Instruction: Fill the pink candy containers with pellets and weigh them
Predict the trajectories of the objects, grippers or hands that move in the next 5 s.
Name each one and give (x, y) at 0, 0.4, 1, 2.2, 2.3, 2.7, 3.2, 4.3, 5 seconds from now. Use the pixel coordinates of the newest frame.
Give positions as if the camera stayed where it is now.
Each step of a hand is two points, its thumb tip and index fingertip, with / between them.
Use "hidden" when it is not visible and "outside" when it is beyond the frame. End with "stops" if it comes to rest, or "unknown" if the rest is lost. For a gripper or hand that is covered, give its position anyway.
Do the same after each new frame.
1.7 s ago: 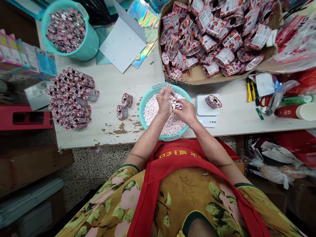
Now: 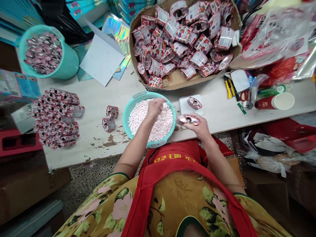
pink candy container: (194, 103) (193, 98) (171, 117) (179, 110) (192, 106) (177, 120) (173, 120) (176, 114) (200, 120)
pink candy container: (189, 120) (210, 106) (195, 103) stops
left hand: (167, 97)/(166, 102) (190, 102)/(189, 103) (150, 101)/(158, 110) (145, 105)/(147, 112) (146, 107)/(147, 111) (157, 104)/(163, 113) (154, 106)/(157, 114) (167, 112)/(169, 112) (161, 103)/(161, 109)
right hand: (185, 124)/(187, 114) (202, 107)/(205, 101) (165, 121)/(169, 116) (172, 117)/(178, 107) (185, 113)/(191, 103) (171, 125)/(176, 117) (166, 127)/(170, 117) (167, 119)/(173, 111) (195, 124)/(203, 117)

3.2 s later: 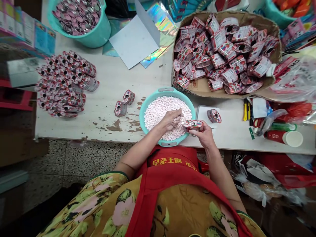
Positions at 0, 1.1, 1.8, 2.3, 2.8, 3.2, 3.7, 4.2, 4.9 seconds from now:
pink candy container: (193, 126) (197, 120) (216, 133) (223, 129) (213, 117) stops
pink candy container: (214, 116) (214, 116) (214, 116) (215, 116) (196, 123) (187, 130) (179, 125) (182, 123) (223, 139)
left hand: (184, 107)/(182, 116) (196, 117)/(197, 118) (191, 107)/(187, 112) (211, 116)/(209, 117) (194, 127)/(193, 126) (184, 109)/(179, 120) (175, 103)/(174, 115) (178, 99)/(178, 114) (213, 117)/(211, 118)
right hand: (188, 131)/(192, 123) (191, 124)/(196, 117) (216, 136)/(222, 132) (223, 130)/(229, 130) (204, 129)/(214, 119) (182, 134)/(185, 127) (173, 129)/(176, 121) (175, 126)/(178, 119) (216, 140)/(221, 136)

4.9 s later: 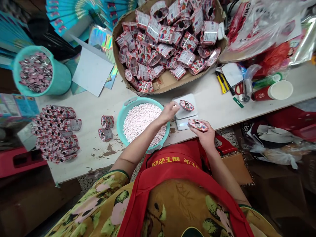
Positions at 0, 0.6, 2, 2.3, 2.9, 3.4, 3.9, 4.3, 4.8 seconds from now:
pink candy container: (186, 105) (186, 105) (111, 130) stops
pink candy container: (197, 124) (208, 118) (185, 107) (185, 107) (187, 108) (162, 110) (157, 128) (157, 130) (159, 128)
pink candy container: hidden hidden hidden hidden (208, 125) (187, 103) (182, 105) stops
left hand: (180, 107)/(178, 109) (184, 107)/(184, 108) (112, 129)/(109, 131) (96, 123)/(105, 129) (183, 110)/(186, 109) (161, 116)/(160, 117) (137, 110)/(150, 118) (146, 114)/(153, 121) (145, 112)/(151, 118)
right hand: (190, 128)/(197, 122) (201, 120)/(208, 116) unknown

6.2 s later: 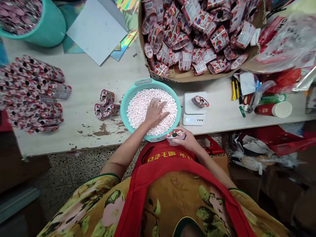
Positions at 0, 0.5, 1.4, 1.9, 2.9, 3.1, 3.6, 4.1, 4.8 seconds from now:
pink candy container: (200, 101) (200, 101) (200, 101) (200, 101) (200, 101) (200, 101) (203, 100) (124, 73) (106, 97)
pink candy container: (176, 135) (171, 124) (156, 108) (157, 106) (162, 108) (165, 109) (209, 120) (202, 98) (200, 99)
left hand: (166, 111)/(164, 104) (155, 100)/(153, 102) (142, 86)/(145, 98) (145, 83)/(145, 92) (154, 84)/(158, 93) (154, 81)/(160, 90) (200, 100)/(202, 99) (130, 77)/(122, 67) (161, 102)/(156, 98)
right hand: (173, 140)/(174, 132) (166, 128)/(169, 119) (151, 114)/(153, 105) (149, 113)/(152, 105) (154, 113)/(157, 107) (155, 114)/(159, 106) (205, 123)/(208, 116) (199, 97)/(208, 88) unknown

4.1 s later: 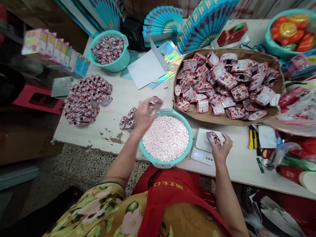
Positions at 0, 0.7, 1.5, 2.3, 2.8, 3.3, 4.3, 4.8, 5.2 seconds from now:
pink candy container: (155, 104) (133, 114) stops
pink candy container: (214, 139) (212, 139) (212, 139) (212, 139) (212, 139) (212, 139) (212, 139) (215, 136) (178, 136)
pink candy container: hidden hidden (179, 138) (175, 133) (177, 136) (179, 135) (189, 142) (224, 154) (216, 140)
left hand: (158, 109)/(155, 101) (175, 131)/(171, 126) (165, 126)/(166, 129) (170, 119)/(168, 125) (174, 120)/(173, 126) (181, 123)/(176, 129) (191, 131)/(191, 130) (215, 142)/(214, 141) (179, 126)/(180, 128)

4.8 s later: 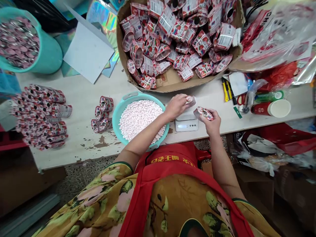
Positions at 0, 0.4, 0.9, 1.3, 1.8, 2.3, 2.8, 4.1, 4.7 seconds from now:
pink candy container: (188, 101) (151, 116) (157, 125) (160, 126) (207, 134) (209, 134) (212, 135) (211, 134) (208, 134)
pink candy container: (205, 114) (192, 104) stops
left hand: (188, 107)/(187, 106) (143, 105)/(147, 107) (144, 109)/(152, 116) (147, 110)/(154, 116) (150, 113)/(150, 110) (183, 106)/(186, 107) (187, 103)/(192, 103) (153, 117)/(153, 114) (156, 115)/(157, 113)
right hand: (199, 116)/(204, 110) (181, 109)/(187, 100) (154, 135)/(157, 124) (154, 135)/(159, 127) (200, 141)/(205, 129) (206, 139)/(210, 131) (209, 138)/(213, 132) (208, 138)/(212, 131) (204, 137)/(208, 131)

